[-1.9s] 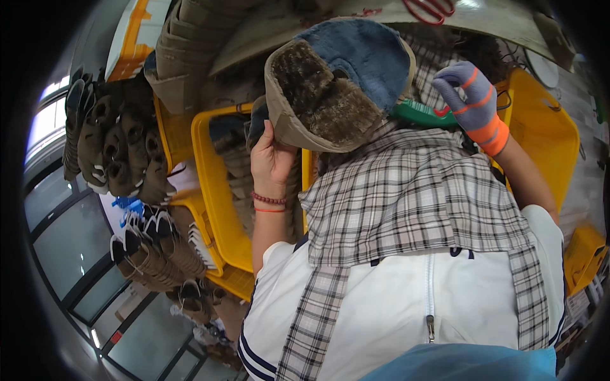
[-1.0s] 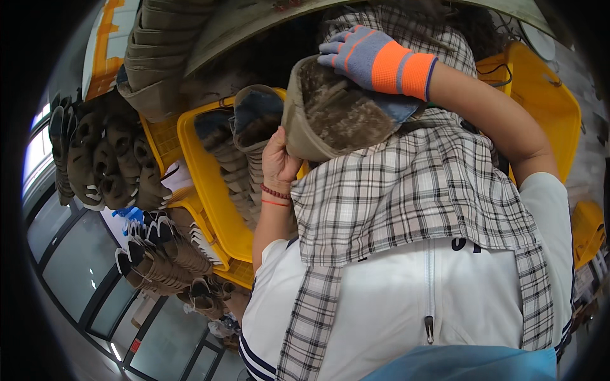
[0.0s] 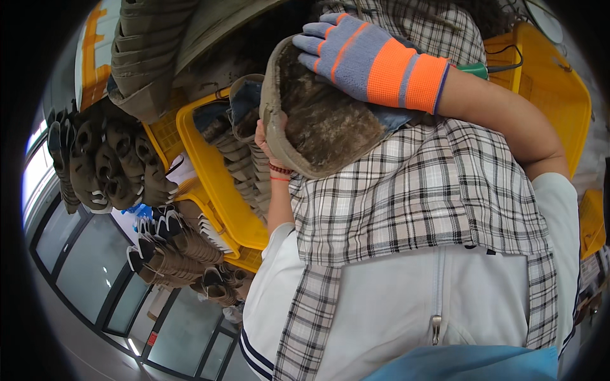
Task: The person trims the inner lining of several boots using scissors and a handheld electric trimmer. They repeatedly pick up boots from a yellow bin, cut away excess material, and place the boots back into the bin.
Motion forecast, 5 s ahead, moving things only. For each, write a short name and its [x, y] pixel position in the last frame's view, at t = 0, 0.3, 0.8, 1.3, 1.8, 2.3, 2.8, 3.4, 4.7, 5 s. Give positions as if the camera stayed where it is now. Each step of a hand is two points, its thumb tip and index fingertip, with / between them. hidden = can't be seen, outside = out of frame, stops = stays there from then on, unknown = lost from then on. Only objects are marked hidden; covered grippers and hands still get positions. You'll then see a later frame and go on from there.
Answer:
khaki boot upper with fur and blue lining: [329, 110] [322, 113] [310, 97] hidden hidden hidden hidden hidden hidden hidden
green electric trimmer: [471, 72] [471, 72] [471, 72] [471, 72] [471, 72] [471, 72] [471, 72] [529, 10] hidden hidden
left hand: [261, 126]/[266, 113] [254, 132]/[254, 117] [243, 116]/[248, 94] [174, 8]/outside unknown
right hand: [331, 67]/[309, 53] [312, 64]/[305, 49] [297, 66]/[290, 53] outside unknown

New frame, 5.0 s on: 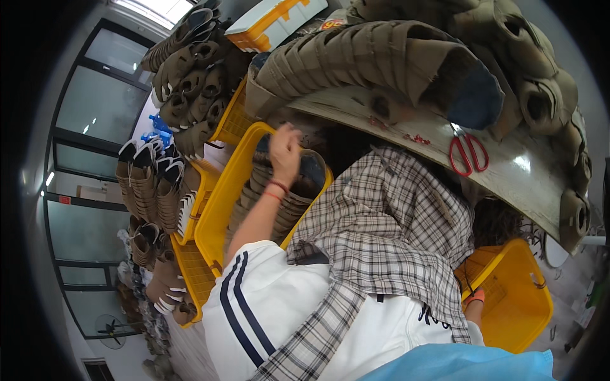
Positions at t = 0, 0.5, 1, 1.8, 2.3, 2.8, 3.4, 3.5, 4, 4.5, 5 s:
khaki boot upper with fur and blue lining: [574, 219] [574, 219] [574, 219] [574, 219] [574, 219] [574, 219] [532, 220] [498, 217] [405, 216] [401, 224] [401, 223]
left hand: [293, 138]/[296, 133] [276, 68]/[272, 49] [309, 51]/[294, 44] [349, 46]/[351, 32] [376, 33]/[388, 14] [387, 54]/[419, 44] [459, 165]/[468, 157] [476, 192]/[481, 179] [390, 193]/[407, 185] [387, 200]/[395, 194] [391, 197]/[396, 194]
right hand: [476, 283]/[472, 280] [476, 297]/[476, 296] [493, 313]/[494, 312] [520, 289]/[521, 288] [504, 234]/[506, 228] [552, 211]/[559, 211] [528, 232]/[536, 229] [498, 238]/[503, 232] [411, 243]/[420, 227] [456, 170]/[460, 166] [463, 156]/[474, 148]

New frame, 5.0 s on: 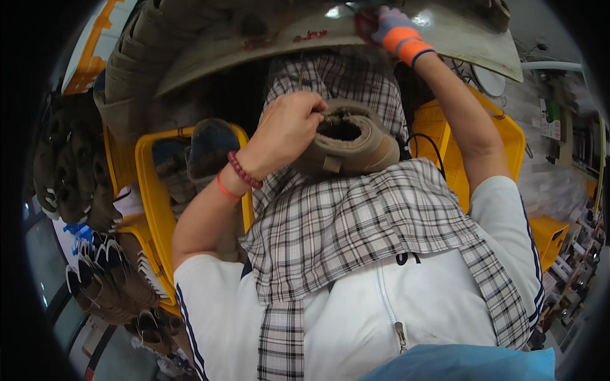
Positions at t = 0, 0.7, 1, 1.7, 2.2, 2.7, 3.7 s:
red-handled scissors: [367, 21] [410, 86] [397, 102] [389, 98] [441, 51] [422, 28] [310, 84]
khaki boot upper with fur and blue lining: [347, 139] [346, 142] [348, 143] [347, 144] [333, 126] [267, 88] [296, 114]
left hand: [316, 115]/[320, 107] [323, 110]/[325, 106] [324, 111]/[325, 107] [323, 112]/[325, 108] [279, 103]/[288, 94] [233, 121]/[244, 104] [256, 133]/[267, 130]
right hand: [372, 28]/[381, 16] [424, 92]/[428, 68] [425, 103]/[416, 73] [417, 95]/[406, 73] [441, 57]/[444, 34] [433, 33]/[433, 25] [334, 81]/[327, 65]

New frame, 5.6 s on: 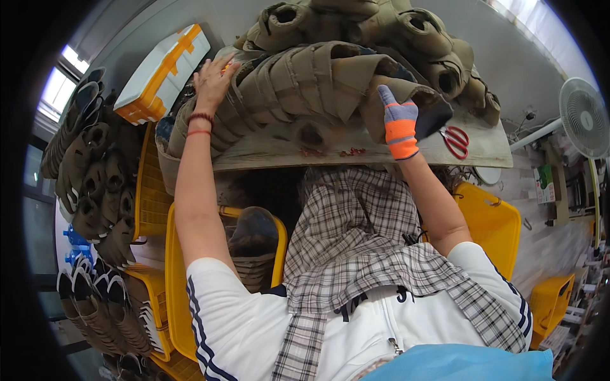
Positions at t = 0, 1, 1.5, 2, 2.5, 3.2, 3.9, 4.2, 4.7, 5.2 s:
khaki boot upper with fur and blue lining: [400, 107] [403, 100] [408, 105] [394, 76] [384, 69] [380, 77] [385, 78] [384, 95] [395, 92] [398, 118]
long stack of nested khaki boot uppers: [267, 93] [267, 93] [267, 93] [289, 83] [256, 105] [256, 101] [262, 128] [262, 131] [267, 135] [280, 182]
left hand: [239, 66]/[230, 56] [258, 72]/[259, 61] [258, 75]/[259, 66] [255, 77]/[260, 69] [252, 80]/[248, 67] [159, 153]/[165, 149] [170, 168]/[182, 161] [180, 183]/[192, 171] [179, 220]/[186, 194] [208, 280]/[208, 253]
right hand: [380, 89]/[383, 93] [380, 84]/[387, 89] [418, 92]/[410, 82] [369, 61]/[365, 55] [351, 66]/[344, 63] [374, 69]/[356, 71] [364, 80]/[350, 76] [363, 93]/[349, 86] [371, 101]/[358, 93] [377, 123]/[364, 117]

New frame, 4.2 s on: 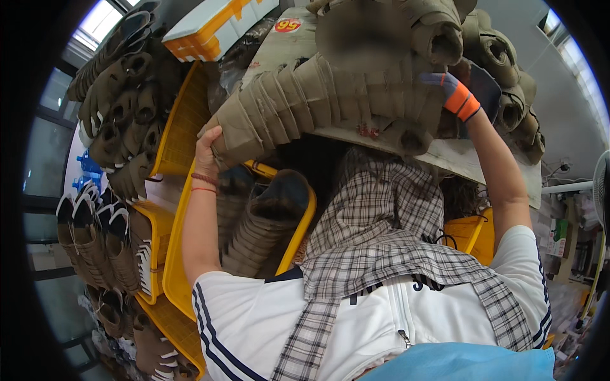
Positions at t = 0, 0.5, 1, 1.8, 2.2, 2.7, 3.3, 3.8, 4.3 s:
khaki boot upper with fur and blue lining: [448, 98] [462, 100] [459, 126] [493, 144] [503, 170] [376, 171] [210, 184] [241, 180] [244, 177]
long stack of nested khaki boot uppers: [324, 95] [333, 98] [332, 143] [345, 191] [328, 222] [261, 261] [190, 256] [209, 241] [223, 238]
left hand: [219, 127]/[234, 117] [212, 166]/[224, 140] [226, 235]/[232, 207] [254, 309]/[249, 267] [240, 325]/[232, 291] [229, 354]/[218, 334] [201, 342]/[197, 331] [204, 314]/[209, 318] [273, 210]/[280, 206]
right hand: [429, 90]/[417, 78] [438, 100]/[428, 88] [439, 123]/[428, 113] [484, 144]/[471, 122] [495, 165]/[484, 158] [394, 166]/[376, 163] [205, 192]/[195, 204] [242, 187]/[237, 186] [443, 174]/[460, 150]

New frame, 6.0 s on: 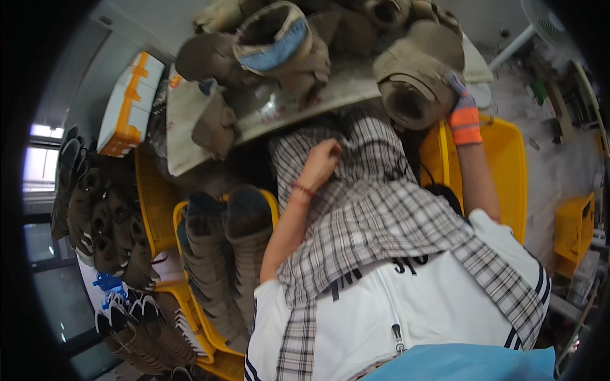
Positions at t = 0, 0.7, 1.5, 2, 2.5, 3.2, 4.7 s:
red-handled scissors: [414, 64] [414, 64] [414, 64] [414, 64] [414, 64] [420, 64] [316, 199]
khaki boot upper with printed lettering: [417, 76] outside hidden hidden hidden hidden hidden
khaki boot upper with fur and blue lining: [274, 40] [274, 40] [278, 65] [318, 126] stops
khaki boot upper with fur and blue lining: [307, 81] [307, 81] [330, 76] [349, 130] [306, 193] [309, 195] [310, 208]
left hand: [336, 158]/[339, 148] [215, 153]/[229, 143] [268, 91]/[272, 93] [286, 163]/[286, 149] [257, 214]/[265, 200] [259, 223]/[267, 212] [271, 232]/[278, 220]
right hand: [456, 78]/[442, 69] outside [356, 93]/[353, 76] [351, 169]/[355, 156] [356, 120]/[356, 115] [423, 68]/[422, 57] [332, 199]/[327, 183]

